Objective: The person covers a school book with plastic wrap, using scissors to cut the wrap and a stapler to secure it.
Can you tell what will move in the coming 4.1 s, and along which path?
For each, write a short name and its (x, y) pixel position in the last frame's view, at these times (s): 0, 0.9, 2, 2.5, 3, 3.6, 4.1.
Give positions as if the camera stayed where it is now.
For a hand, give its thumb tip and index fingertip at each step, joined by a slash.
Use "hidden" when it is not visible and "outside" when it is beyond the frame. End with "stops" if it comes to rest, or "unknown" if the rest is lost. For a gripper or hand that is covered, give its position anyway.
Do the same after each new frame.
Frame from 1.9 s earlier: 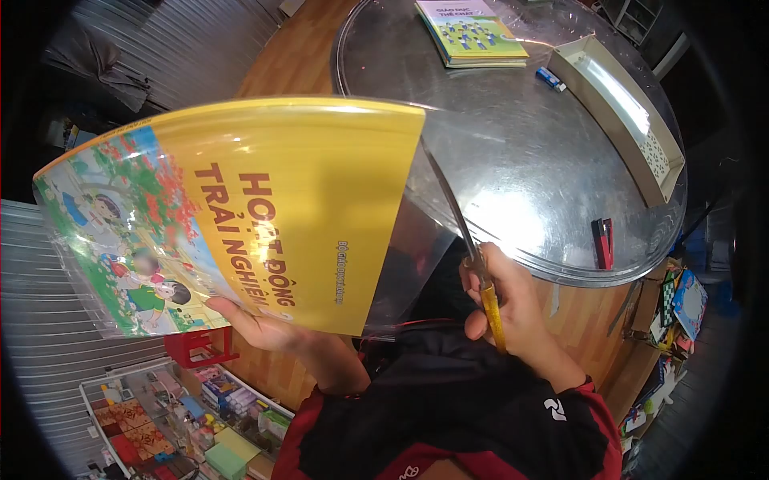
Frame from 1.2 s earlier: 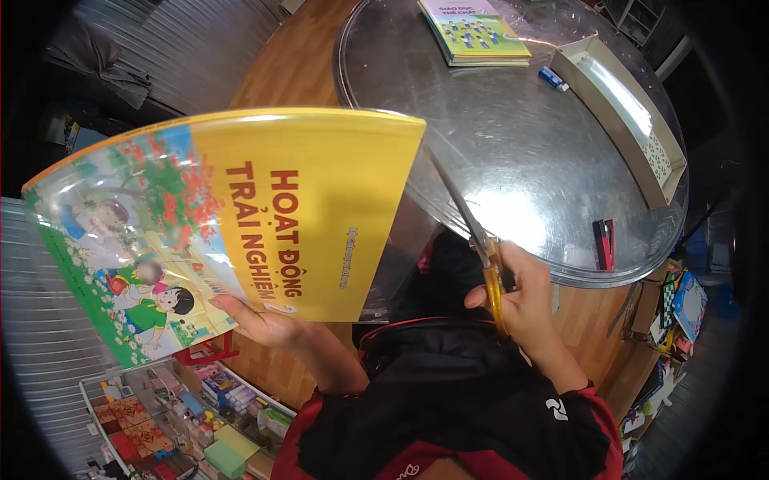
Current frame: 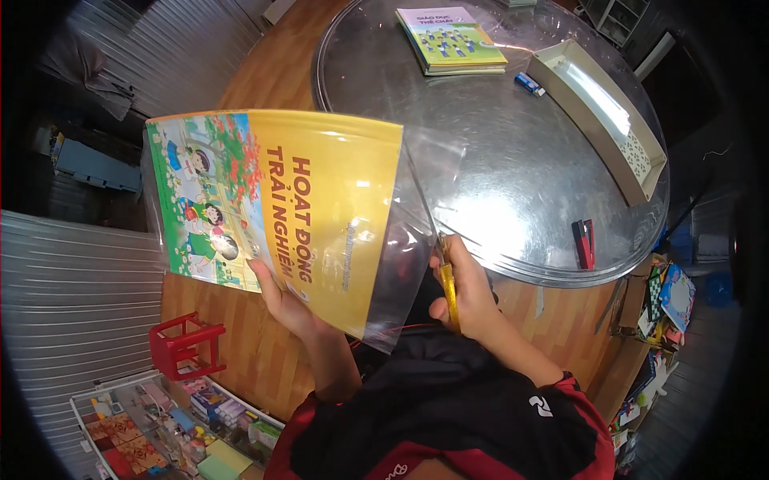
yellow textbook in clear plastic cover: (267, 206) (310, 201) (318, 196) (291, 193) (240, 174) (256, 200) (272, 225)
yellow-handled scissors: (440, 246) (447, 224) (459, 214) (466, 217) (486, 274) (478, 337) (484, 337)
left hand: (247, 268)/(271, 221) (289, 260)/(322, 220) (302, 262)/(316, 230) (262, 242)/(286, 219) (166, 197)/(178, 184) unknown
right hand: (412, 318)/(433, 252) (398, 271)/(431, 233) (424, 242)/(442, 230) (449, 235)/(473, 228) (505, 303)/(498, 305) (514, 372)/(493, 348) (507, 372)/(485, 350)

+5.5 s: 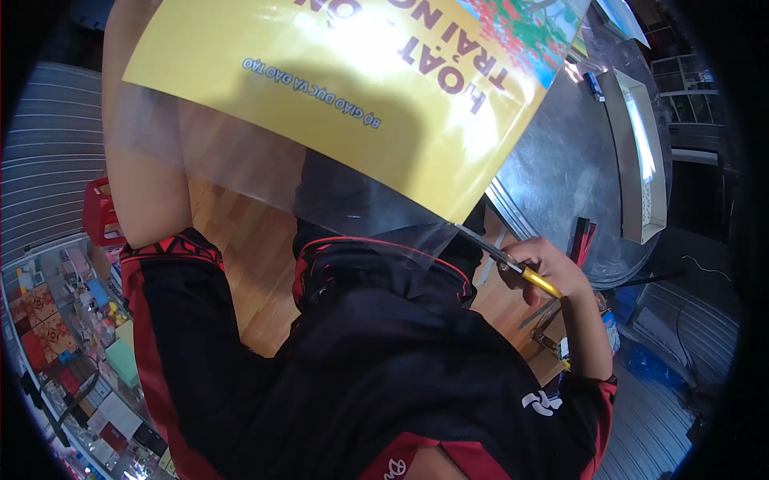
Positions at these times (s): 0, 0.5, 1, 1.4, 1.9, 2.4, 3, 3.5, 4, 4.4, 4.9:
yellow textbook in clear plastic cover: hidden hidden (365, 39) (379, 1) (455, 34) (463, 69) (464, 83) (479, 83) (480, 85) (500, 81) (513, 84)
yellow-handled scissors: (505, 260) (502, 257) (503, 259) (538, 206) (551, 177) (670, 217) (655, 227) (578, 168) (585, 164) stops
right hand: (512, 299)/(511, 284) (509, 300)/(513, 283) (511, 299)/(513, 285) (521, 246)/(501, 231) (529, 191)/(531, 207) (654, 212)/(649, 216) (658, 221)/(656, 235) (584, 189)/(594, 187) (584, 189)/(595, 186) (514, 192)/(498, 183) (533, 200)/(520, 188)

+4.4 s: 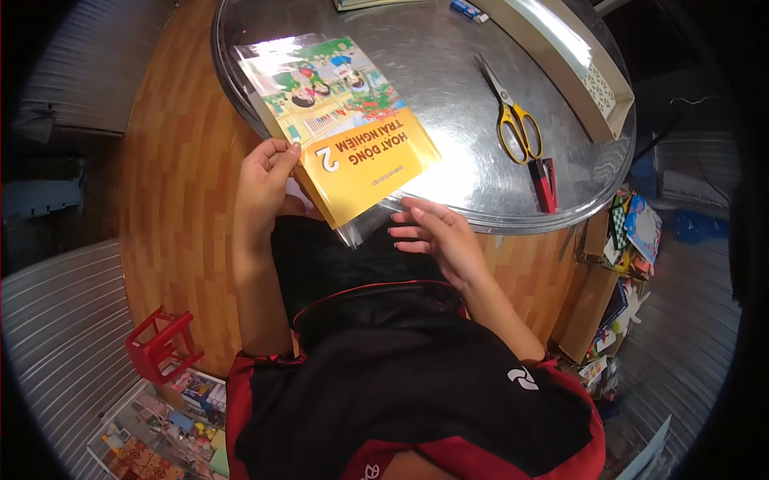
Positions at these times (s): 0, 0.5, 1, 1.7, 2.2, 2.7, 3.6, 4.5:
yellow textbook in clear plastic cover: (336, 118) (345, 114) (348, 106) (343, 123) (333, 125) (328, 125) (341, 127) (325, 120)
red and black stapler: (543, 185) (543, 185) (543, 185) (543, 185) (543, 185) (543, 185) (541, 178) (408, 230)
left hand: (297, 145)/(302, 149) (297, 130)/(302, 131) (311, 111)/(315, 114) (386, 221)/(394, 218) (352, 190)/(356, 183) (339, 194)/(342, 184) (334, 193)/(333, 183) (334, 188)/(335, 176)
right hand: (421, 210)/(407, 203) (454, 195)/(441, 185) (436, 173)/(416, 171) (406, 165)/(394, 161) (409, 161)/(400, 159) (405, 176)/(393, 171) (521, 168)/(544, 157) (401, 185)/(380, 204)

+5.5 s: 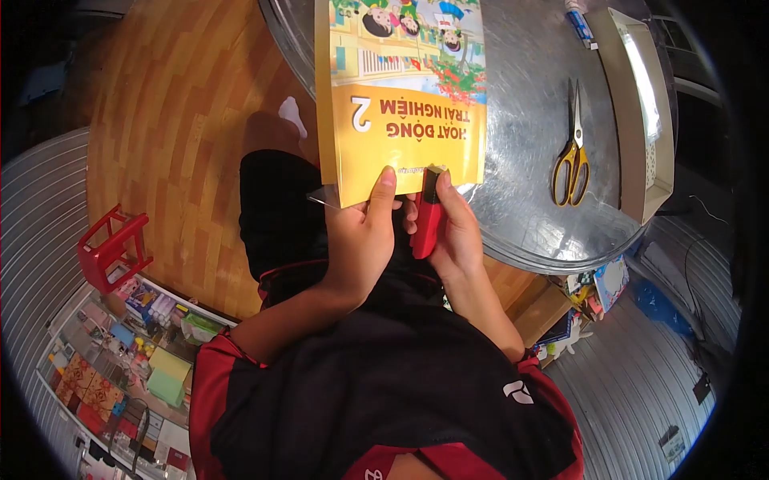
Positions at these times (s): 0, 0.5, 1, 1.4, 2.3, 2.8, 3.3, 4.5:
red and black stapler: (427, 214) (445, 229) (457, 214) (457, 211) (404, 251) (339, 252) (357, 270) (337, 235)
left hand: (394, 174)/(406, 166) (377, 167)/(382, 153) (349, 164)/(349, 153) (311, 168)/(299, 151) (347, 248)/(367, 230) (252, 219)/(335, 233) (321, 263)/(370, 260) (295, 162)/(342, 178)
right hand: (451, 172)/(418, 177) (460, 196)/(435, 197) (469, 186)/(449, 181) (478, 186)/(449, 182) (435, 316)/(429, 264) (358, 388)/(358, 361) (365, 292)/(363, 288) (586, 85)/(589, 71)

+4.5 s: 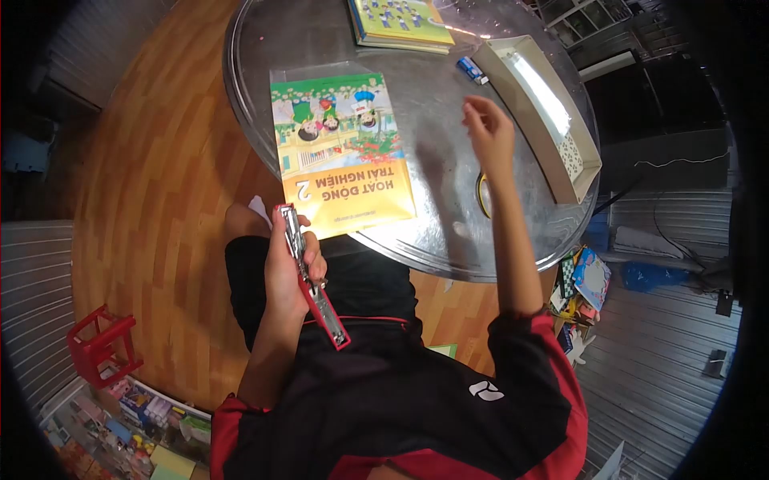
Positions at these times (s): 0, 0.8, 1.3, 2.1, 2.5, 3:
red and black stapler: (310, 278) (328, 224) (318, 226) (321, 232) (326, 233) hidden
small blue staple box: (472, 71) (472, 71) (468, 74) (458, 66) (467, 49) (458, 58)
left hand: (272, 215)/(305, 222) (304, 170)/(333, 183) (294, 173)/(321, 186) (301, 175)/(326, 188) (307, 174)/(331, 188) unknown
right hand: (466, 112)/(467, 100) (489, 94)/(489, 88) (480, 88)/(484, 86) (465, 90)/(471, 83) (462, 80)/(471, 72) (455, 88)/(466, 77)

